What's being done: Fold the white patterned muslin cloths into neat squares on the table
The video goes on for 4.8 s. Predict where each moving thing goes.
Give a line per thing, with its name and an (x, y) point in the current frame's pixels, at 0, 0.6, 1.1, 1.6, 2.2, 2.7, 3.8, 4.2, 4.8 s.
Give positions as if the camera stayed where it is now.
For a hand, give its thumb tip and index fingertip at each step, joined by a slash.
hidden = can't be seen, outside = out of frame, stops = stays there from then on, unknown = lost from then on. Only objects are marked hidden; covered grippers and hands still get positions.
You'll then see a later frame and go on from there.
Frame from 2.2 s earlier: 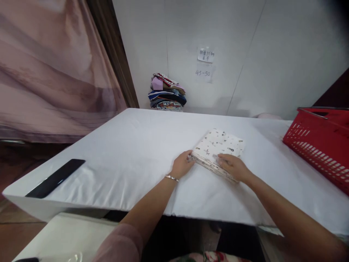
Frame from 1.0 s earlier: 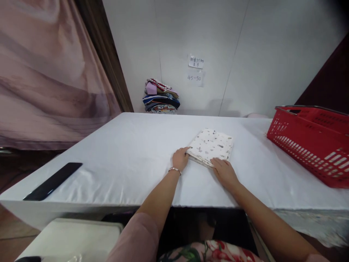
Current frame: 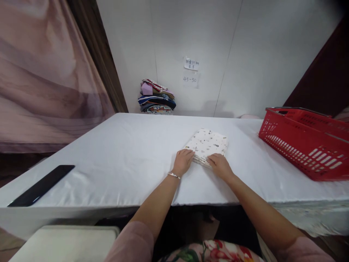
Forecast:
left hand: (193, 157)/(196, 153) (193, 156)/(196, 154) (193, 155)/(196, 155) (196, 158)/(198, 159) (196, 158)/(198, 160) (196, 158)/(197, 157) (194, 156)/(196, 155) (185, 154)/(191, 151) (182, 154)/(186, 151)

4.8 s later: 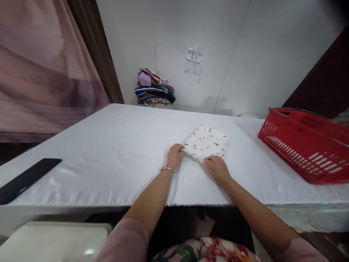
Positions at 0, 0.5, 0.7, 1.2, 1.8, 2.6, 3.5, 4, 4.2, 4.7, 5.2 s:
left hand: (180, 151)/(185, 148) (182, 153)/(187, 148) (193, 159)/(199, 155) (195, 157)/(198, 157) (203, 162)/(205, 158) (217, 167)/(216, 163) (215, 162)/(215, 165) (217, 168)/(218, 166) (216, 165)/(216, 165) (218, 164)/(217, 166) (217, 168)/(217, 167)
right hand: (206, 163)/(203, 160) (205, 163)/(202, 161) (206, 164)/(203, 160) (216, 171)/(209, 164) (224, 158)/(223, 161) (217, 157)/(223, 161) (218, 166)/(222, 168) (220, 165)/(224, 168) (222, 165)/(225, 168) (219, 166)/(224, 170) (220, 167)/(223, 170)

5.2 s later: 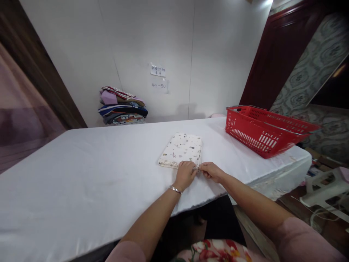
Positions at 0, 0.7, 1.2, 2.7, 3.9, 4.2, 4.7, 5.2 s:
stack of folded white patterned muslin cloths: (182, 151) (182, 151) (181, 151) (183, 151) (183, 152) (183, 152) (182, 152) (174, 160)
left hand: (196, 170)/(196, 169) (196, 168)/(196, 168) (196, 167)/(195, 167) (197, 170)/(199, 168) (163, 166)/(164, 155) (162, 164)/(162, 155) (160, 162)/(164, 155) (153, 185)/(158, 173)
right hand: (198, 168)/(201, 170) (201, 165)/(204, 168) (198, 168)/(202, 171) (198, 165)/(202, 170) (200, 170)/(194, 170) (201, 173)/(193, 170) (200, 171)/(192, 169) (201, 175)/(193, 174)

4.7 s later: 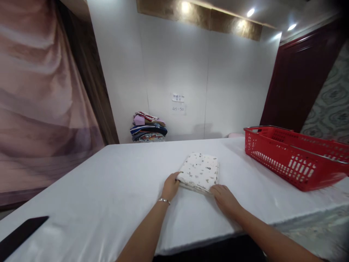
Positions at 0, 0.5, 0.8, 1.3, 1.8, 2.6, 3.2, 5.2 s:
stack of folded white patterned muslin cloths: (198, 172) (191, 179) (192, 179) (192, 177) (192, 177) (192, 177) (192, 177) (179, 179)
left hand: (177, 180)/(181, 173) (170, 204)/(174, 191) (175, 188)/(176, 179) (189, 191)/(189, 182) (188, 193)/(188, 183) (187, 164)/(185, 159) (188, 164)/(185, 159) unknown
right hand: (218, 195)/(209, 192) (218, 200)/(210, 198) (219, 200)/(210, 197) (205, 192)/(199, 183) (194, 170)/(200, 164) (190, 163)/(197, 157) (195, 163)/(200, 158) (202, 162)/(202, 159)

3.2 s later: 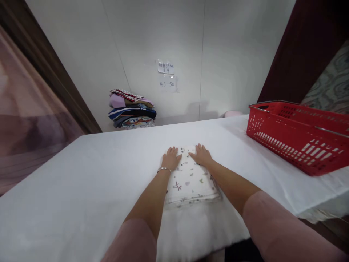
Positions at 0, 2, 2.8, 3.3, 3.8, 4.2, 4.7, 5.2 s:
stack of folded white patterned muslin cloths: (189, 175) (171, 175) (182, 178) (182, 184) (184, 185) stops
right hand: (190, 153)/(196, 145) (198, 151)/(198, 147) (211, 176)/(212, 161) (197, 194)/(192, 191) (196, 194)/(194, 194) (195, 194)/(192, 194) (194, 194)/(192, 194) (188, 193)/(186, 194)

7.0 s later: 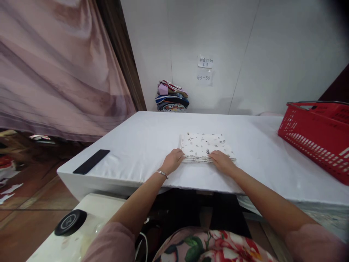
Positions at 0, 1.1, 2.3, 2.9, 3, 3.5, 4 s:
right hand: (212, 158)/(207, 158) (212, 160)/(207, 158) (216, 160)/(209, 158) (221, 159)/(215, 156) (223, 158)/(217, 155) (230, 160)/(223, 157) (230, 162)/(223, 159)

